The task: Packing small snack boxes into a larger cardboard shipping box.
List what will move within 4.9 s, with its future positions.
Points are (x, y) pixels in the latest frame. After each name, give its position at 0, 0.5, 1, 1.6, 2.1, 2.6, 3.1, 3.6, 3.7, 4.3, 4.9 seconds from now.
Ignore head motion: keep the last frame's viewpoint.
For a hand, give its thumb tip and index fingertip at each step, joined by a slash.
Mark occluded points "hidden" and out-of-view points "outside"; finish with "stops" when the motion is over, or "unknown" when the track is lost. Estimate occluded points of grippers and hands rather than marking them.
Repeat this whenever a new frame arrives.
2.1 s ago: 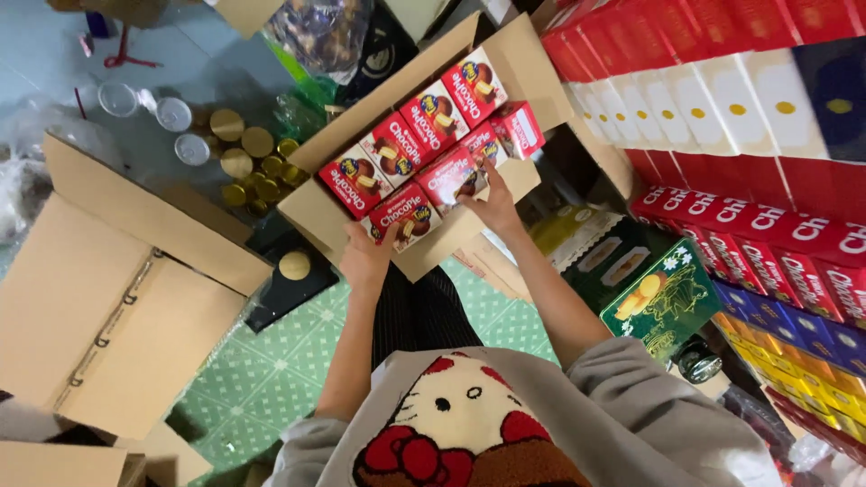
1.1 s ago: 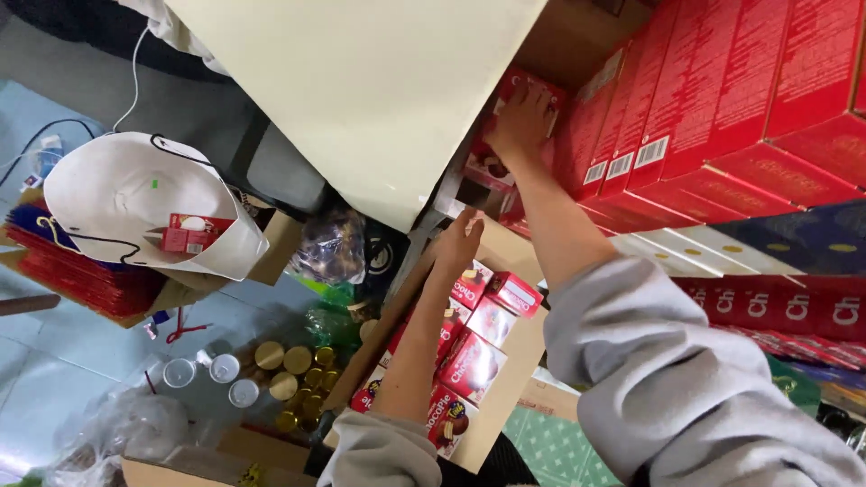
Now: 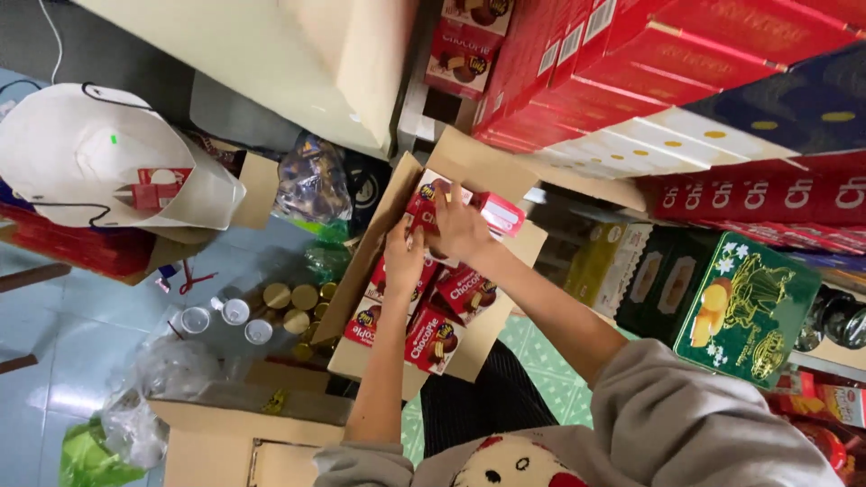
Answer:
red ChocoPie snack box: hidden (477, 10) (462, 58) (401, 291) stops
red ChocoPie snack box: hidden hidden hidden (463, 64) (463, 64) (441, 81) (407, 174) (387, 216) (387, 216) (373, 233) (361, 345)
red ChocoPie snack box: hidden hidden hidden hidden (481, 1) (481, 1) (477, 8) (480, 25) (482, 18) (447, 41) (521, 247)
left hand: (420, 227)/(409, 214) (424, 211)/(421, 199) (399, 184)/(398, 177) (374, 302)/(372, 288) (424, 167)/(418, 141) (424, 123)/(411, 112) (422, 195)/(390, 176) (402, 238)/(368, 224) (403, 241)/(369, 228) (388, 257)/(357, 246) (334, 366)/(327, 351)
right hand: (425, 233)/(442, 170) (439, 29)/outside (435, 75)/(432, 20) (413, 318)/(382, 316) (430, 101)/(438, 50) (430, 103)/(441, 44) (432, 41)/outside (448, 31)/outside (448, 39)/outside (427, 65)/(445, 3) (501, 269)/(539, 216)

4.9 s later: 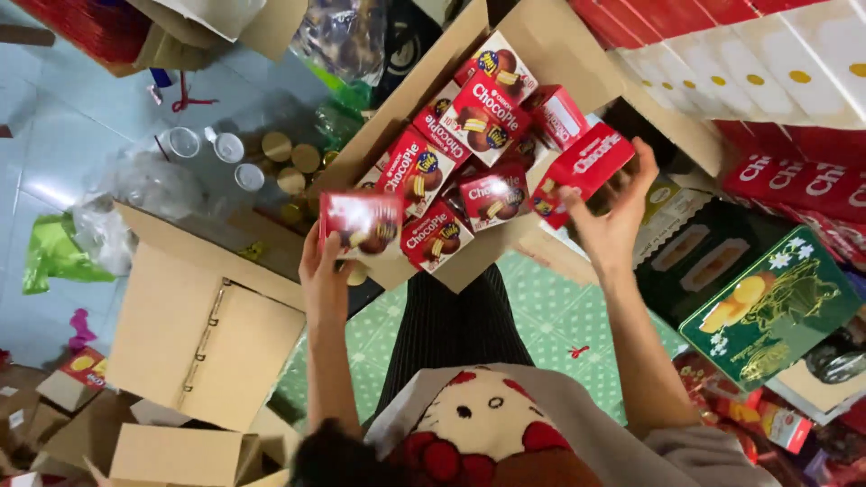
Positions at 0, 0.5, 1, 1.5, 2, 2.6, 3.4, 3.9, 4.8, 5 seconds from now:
open cardboard shipping box: (460, 156) (460, 156) (460, 156) (460, 156) (431, 166) (374, 227) outside outside outside outside
red ChocoPie snack box: (483, 119) (483, 119) (483, 119) (483, 119) (475, 121) (436, 165) outside outside outside outside
red ChocoPie snack box: (414, 170) (414, 170) (414, 170) (414, 170) (405, 165) (301, 252) outside outside outside outside
red ChocoPie snack box: (361, 225) (365, 231) (368, 217) (368, 217) (371, 207) (298, 259) outside outside outside outside
red ChocoPie snack box: (585, 170) (495, 55) (506, 73) (508, 71) (513, 58) (499, 59) outside outside outside outside
red ChocoPie snack box: (494, 198) (494, 198) (494, 198) (494, 198) (489, 197) (431, 278) outside outside outside outside
left hand: (328, 236)/(323, 219) (334, 230)/(325, 219) (337, 233)/(333, 233) (361, 255)/(349, 253) (357, 249)/(356, 258) (277, 324)/(278, 314) outside outside outside outside
right hand: (560, 186)/(633, 135) (487, 76)/(519, 17) (528, 73)/(542, 31) (594, 87)/(611, 49) (567, 76)/(575, 80) (562, 94)/(585, 97) outside/(118, 476) outside outside outside

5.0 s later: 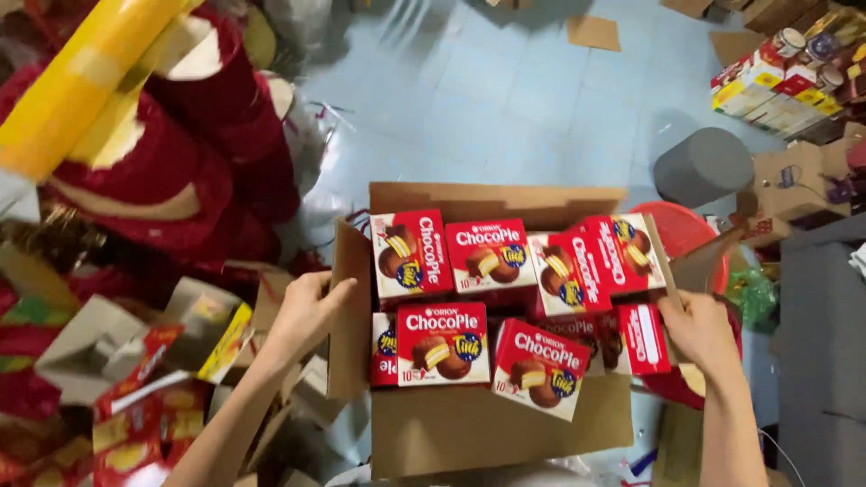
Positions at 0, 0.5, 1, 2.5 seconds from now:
open cardboard shipping box: (501, 308) (474, 64) outside outside
red ChocoPie snack box: (568, 273) (522, 17) outside outside
red ChocoPie snack box: (490, 256) (458, 40) outside outside
red ChocoPie snack box: (410, 253) (392, 50) outside (275, 9)
red ChocoPie snack box: (624, 253) (567, 5) outside outside
red ChocoPie snack box: (539, 368) (505, 65) outside outside
left hand: (351, 282)/(347, 292) (351, 55)/(345, 77) outside (272, 14)/(277, 25)
right hand: (663, 298)/(661, 303) (605, 38)/(611, 50) outside outside

